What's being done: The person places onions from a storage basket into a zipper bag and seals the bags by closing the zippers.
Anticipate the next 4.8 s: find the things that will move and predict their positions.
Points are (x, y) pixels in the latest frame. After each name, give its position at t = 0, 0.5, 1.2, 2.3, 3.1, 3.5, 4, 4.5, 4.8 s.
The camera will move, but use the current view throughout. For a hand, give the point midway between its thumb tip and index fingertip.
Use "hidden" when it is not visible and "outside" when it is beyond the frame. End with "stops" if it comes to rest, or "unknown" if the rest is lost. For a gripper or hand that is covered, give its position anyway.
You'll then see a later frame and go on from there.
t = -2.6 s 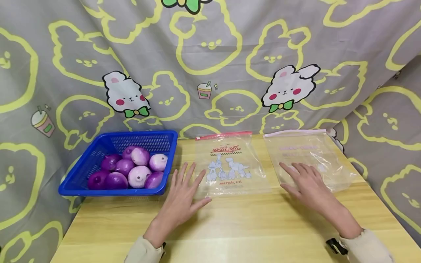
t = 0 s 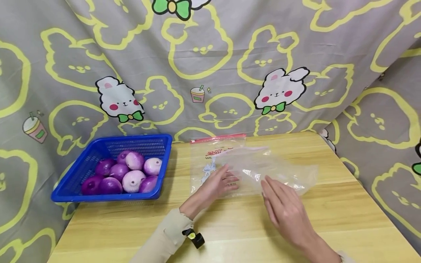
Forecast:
clear bag with pale pink zipper: (266, 169) (255, 178) (246, 182) (231, 149) (234, 155) (238, 158) (230, 162) (219, 154) (222, 156)
left hand: (232, 167) (232, 169) (242, 177) (230, 172) (223, 175) (226, 171) (232, 163) (205, 158) (212, 162)
right hand: (265, 189) (254, 211) (250, 210) (265, 159) (257, 157) (248, 165) (231, 173) (243, 168) (229, 161)

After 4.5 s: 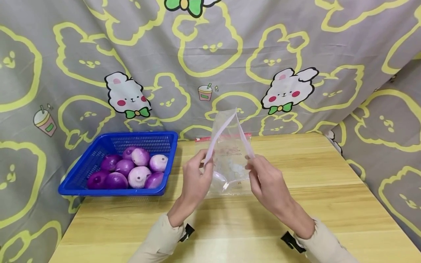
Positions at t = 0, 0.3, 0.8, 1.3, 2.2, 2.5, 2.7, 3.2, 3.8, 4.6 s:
clear bag with pale pink zipper: (228, 152) (231, 154) (228, 153) (231, 150) (237, 165) (237, 166) (235, 165) (235, 167) (233, 168) (230, 173)
left hand: (214, 156) (220, 160) (207, 157) (206, 163) (220, 180) (223, 181) (224, 189) (224, 197) (219, 192) (222, 209)
right hand: (252, 167) (238, 159) (249, 150) (258, 152) (252, 149) (251, 148) (244, 149) (240, 153) (242, 155) (237, 163)

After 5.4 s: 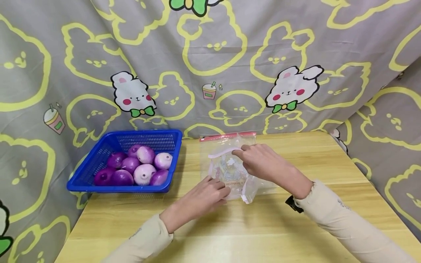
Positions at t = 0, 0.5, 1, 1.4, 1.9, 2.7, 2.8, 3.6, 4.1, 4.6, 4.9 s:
left hand: (226, 200) (218, 189) (204, 185) (199, 186) (201, 189) (195, 184) (189, 181) (163, 173) (160, 175) (158, 171) (155, 170)
right hand: (241, 158) (244, 151) (243, 154) (236, 159) (233, 163) (236, 163) (237, 163) (244, 159) stops

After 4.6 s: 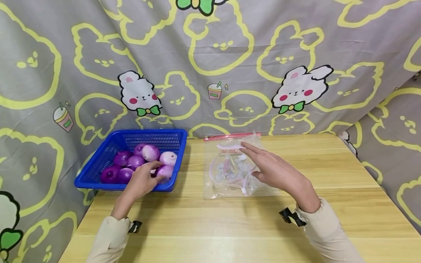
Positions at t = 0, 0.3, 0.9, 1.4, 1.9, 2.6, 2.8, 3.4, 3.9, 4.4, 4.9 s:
purple onion: (164, 172) (162, 172) (161, 167) (164, 163) (167, 160) (179, 160) (187, 162) (202, 166) (216, 173) (222, 175) (223, 178)
left hand: (162, 171) (159, 169) (158, 166) (160, 165) (162, 162) (176, 166) (182, 168) (199, 170) (214, 178) (220, 181) (222, 182)

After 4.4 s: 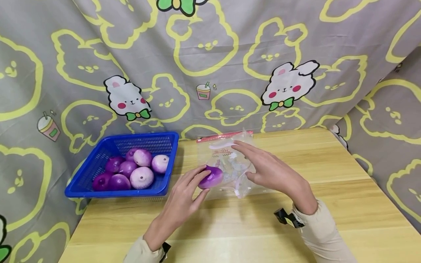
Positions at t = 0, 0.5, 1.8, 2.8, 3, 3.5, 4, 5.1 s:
purple onion: (210, 177) (213, 179) (250, 161) (250, 161) (250, 161) hidden hidden hidden
left hand: (210, 182) (212, 183) (210, 185) (185, 175) (180, 173) (158, 171) (150, 172) (150, 175)
right hand: (240, 160) (240, 160) (245, 152) (244, 153) (244, 153) (240, 157) (233, 164) (231, 157)

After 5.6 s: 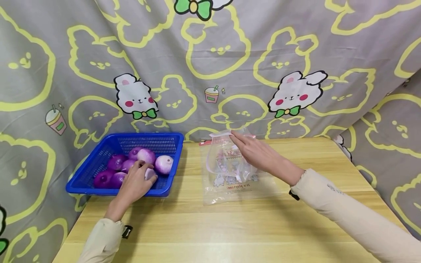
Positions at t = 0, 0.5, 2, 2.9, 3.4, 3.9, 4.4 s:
white and purple onion: (149, 175) (150, 178) (152, 168) (166, 163) (184, 160) (202, 158) (220, 160)
left hand: (153, 173) (149, 173) (150, 168) (160, 164) (178, 164) (197, 160) (219, 159)
right hand: (237, 143) (228, 140) (232, 140) (234, 140) stops

